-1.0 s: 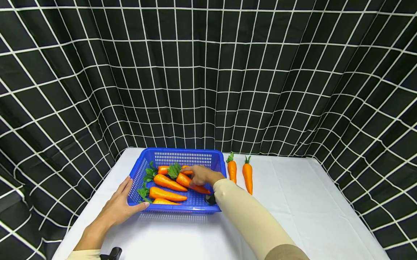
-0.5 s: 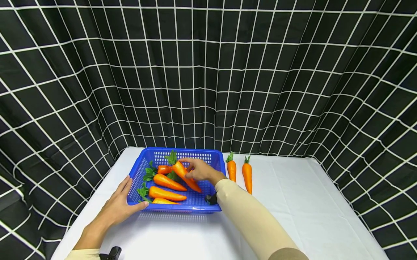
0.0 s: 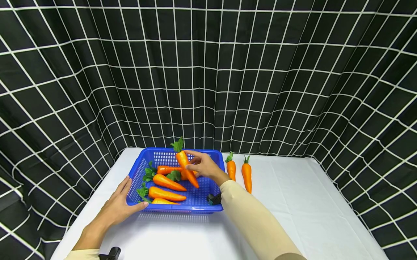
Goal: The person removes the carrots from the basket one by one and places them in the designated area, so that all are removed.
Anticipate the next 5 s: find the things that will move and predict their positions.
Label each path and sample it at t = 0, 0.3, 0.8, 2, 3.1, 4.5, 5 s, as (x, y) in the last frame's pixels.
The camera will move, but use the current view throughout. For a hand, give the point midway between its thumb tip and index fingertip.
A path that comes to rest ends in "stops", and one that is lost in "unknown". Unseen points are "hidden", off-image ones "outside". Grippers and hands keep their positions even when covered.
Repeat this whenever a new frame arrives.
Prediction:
orange carrot with green leaves: (187, 168) (189, 165) (193, 157) (227, 148) (262, 149) (263, 176) (262, 179)
right hand: (188, 159) (191, 155) (197, 147) (235, 137) (268, 139) (269, 167) (266, 172)

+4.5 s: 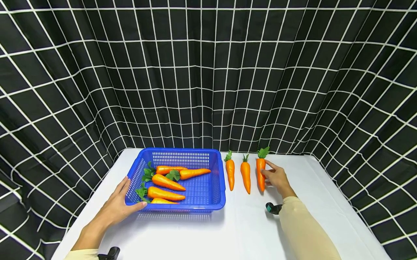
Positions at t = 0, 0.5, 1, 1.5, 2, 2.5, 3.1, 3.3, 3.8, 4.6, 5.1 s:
right hand: (267, 165) (265, 171) (265, 171) (265, 173) (265, 173) (272, 158) (273, 131) (272, 125) (270, 116) (247, 107) (216, 113)

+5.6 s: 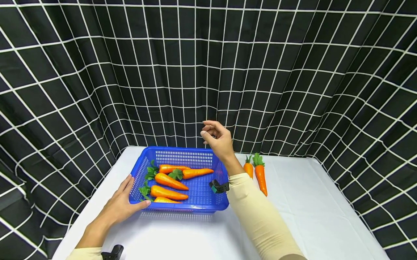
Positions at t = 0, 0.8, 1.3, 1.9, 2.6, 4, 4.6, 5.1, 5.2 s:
orange carrot with green leaves: (197, 173) (197, 173) (197, 173) (197, 173) (191, 174) (193, 175) (193, 164) (199, 152) (200, 150)
right hand: (207, 128) (197, 145) (193, 153) (192, 163) (193, 170) (190, 168) (194, 155) (202, 143) (205, 140)

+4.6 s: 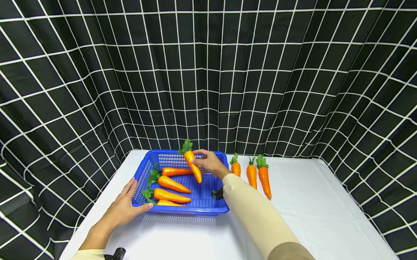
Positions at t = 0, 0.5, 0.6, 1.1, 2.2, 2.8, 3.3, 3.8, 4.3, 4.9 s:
orange carrot with green leaves: (194, 166) (199, 154) (200, 152) (214, 147) (251, 147) (275, 146) (289, 149) (290, 157) (287, 167) (286, 177)
right hand: (195, 157) (203, 145) (206, 143) (220, 136) (259, 133) (283, 133) (297, 137) (298, 147) (295, 158) (292, 169)

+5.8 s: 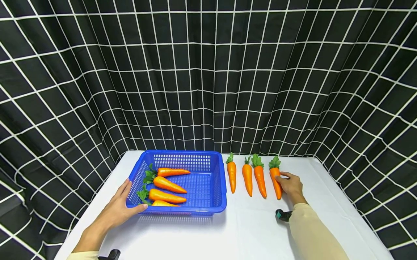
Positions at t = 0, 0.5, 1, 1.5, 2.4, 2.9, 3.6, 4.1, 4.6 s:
right hand: (283, 175) (284, 176) (285, 176) (295, 159) (287, 120) (264, 112) (214, 118) (191, 130) (172, 151)

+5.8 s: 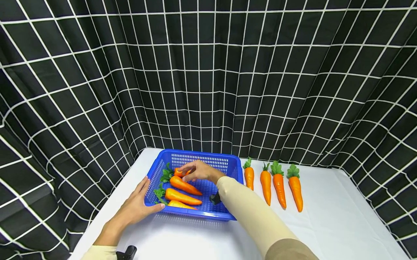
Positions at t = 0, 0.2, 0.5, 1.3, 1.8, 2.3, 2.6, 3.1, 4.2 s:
orange carrot with green leaves: (184, 186) (184, 186) (184, 186) (184, 184) (181, 179) (180, 169) (185, 162) (199, 151) (250, 156)
right hand: (184, 176) (184, 180) (183, 182) (183, 182) (181, 175) (181, 165) (187, 156) (205, 146) (260, 149)

